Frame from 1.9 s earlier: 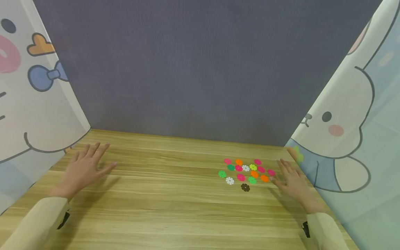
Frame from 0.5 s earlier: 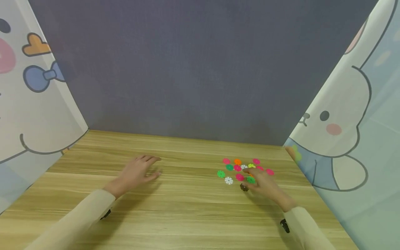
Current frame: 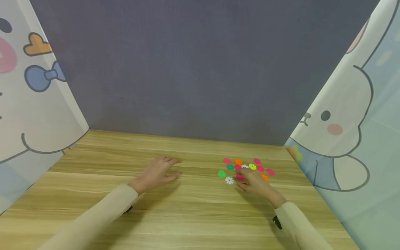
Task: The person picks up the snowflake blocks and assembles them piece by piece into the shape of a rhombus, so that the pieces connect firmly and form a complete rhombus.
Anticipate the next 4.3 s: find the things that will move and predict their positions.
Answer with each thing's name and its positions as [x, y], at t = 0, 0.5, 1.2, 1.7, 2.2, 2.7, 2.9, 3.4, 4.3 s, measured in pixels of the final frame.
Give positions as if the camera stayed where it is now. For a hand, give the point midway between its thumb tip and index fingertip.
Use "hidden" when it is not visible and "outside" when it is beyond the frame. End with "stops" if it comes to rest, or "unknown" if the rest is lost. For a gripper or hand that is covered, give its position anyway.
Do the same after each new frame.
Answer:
light green snowflake block: [222, 174] [222, 174] [222, 174] [222, 174] [222, 173] [222, 173] [222, 174] [221, 173] [211, 166]
white snowflake block: [229, 180] [229, 180] [229, 180] [229, 180] [230, 181] [230, 180] [230, 180] [229, 178] [219, 167]
left hand: [178, 171] [199, 174] [218, 175] [223, 176] [224, 177] [224, 178] [224, 179] [223, 176] [211, 169]
right hand: [236, 183] [232, 183] [230, 184] [230, 184] [231, 185] [232, 184] [231, 184] [232, 180] [222, 167]

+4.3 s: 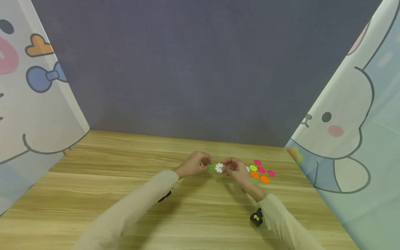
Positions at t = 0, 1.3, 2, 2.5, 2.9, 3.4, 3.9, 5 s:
light green snowflake block: [211, 167] [198, 166] [197, 166] [197, 166] [195, 167] [194, 166] [194, 164] [187, 166]
white snowflake block: [219, 168] [205, 166] [203, 165] [202, 166] [200, 167] [199, 166] [200, 166] [193, 166]
left hand: [211, 170] [197, 168] [195, 169] [195, 168] [193, 169] [192, 169] [193, 168] [184, 169]
right hand: [223, 169] [207, 167] [205, 166] [203, 166] [202, 167] [200, 167] [201, 166] [217, 164]

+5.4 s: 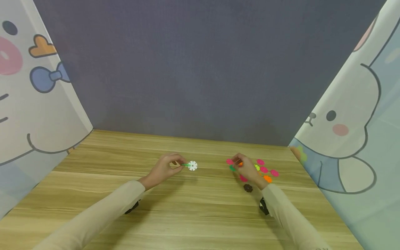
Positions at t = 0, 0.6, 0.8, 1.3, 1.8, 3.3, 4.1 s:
dark green snowflake block: [233, 168] [233, 168] [232, 167] [232, 166] [222, 163] [201, 162] [200, 161]
right hand: [233, 166] [233, 171] [232, 170] [232, 167] [221, 164] [204, 165] [202, 164]

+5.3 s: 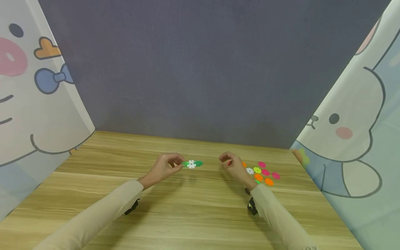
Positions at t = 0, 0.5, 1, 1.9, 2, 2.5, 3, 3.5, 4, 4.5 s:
light pink snowflake block: [231, 164] [231, 164] [231, 164] [233, 165] [233, 165] [227, 164] [214, 166] [207, 165] stops
right hand: [220, 164] [231, 164] [232, 167] [235, 165] [235, 165] [229, 164] [214, 167] [208, 165] [207, 165] [205, 166]

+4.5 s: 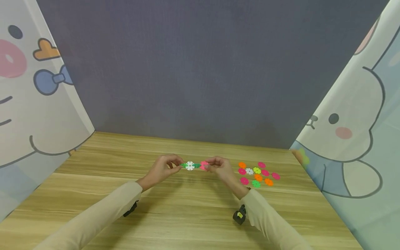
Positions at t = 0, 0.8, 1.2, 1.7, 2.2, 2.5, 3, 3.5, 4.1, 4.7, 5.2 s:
right hand: [205, 167] [203, 168] [204, 168] [203, 169] [203, 167] [204, 165] [218, 166] [238, 175] [245, 184] [247, 183] [244, 179]

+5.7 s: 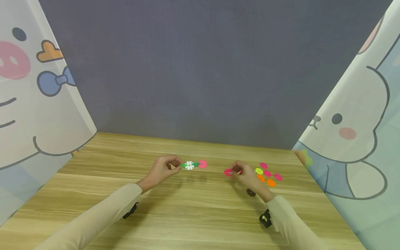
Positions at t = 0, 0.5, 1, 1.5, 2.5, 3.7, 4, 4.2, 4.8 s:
light green snowflake block: [183, 165] [183, 165] [184, 165] [184, 165] [184, 168] [182, 181] hidden hidden hidden
white snowflake block: [189, 165] [190, 165] [190, 165] [190, 165] [190, 166] [188, 175] [187, 174] [186, 174] [183, 176]
dark green snowflake block: [196, 164] [197, 164] [197, 164] [197, 164] [196, 164] [192, 169] stops
light pink snowflake block: [202, 164] [203, 164] [203, 164] [203, 164] [203, 163] [197, 165] [197, 165] stops
magenta snowflake block: [229, 172] [215, 167] [210, 166] [210, 167] [209, 165] [204, 166] stops
left hand: [180, 169] [180, 169] [181, 169] [181, 169] [184, 170] [195, 168] stops
right hand: [231, 175] [217, 170] [213, 170] [212, 170] [210, 169] [206, 169] [204, 169] [204, 169] [201, 170]

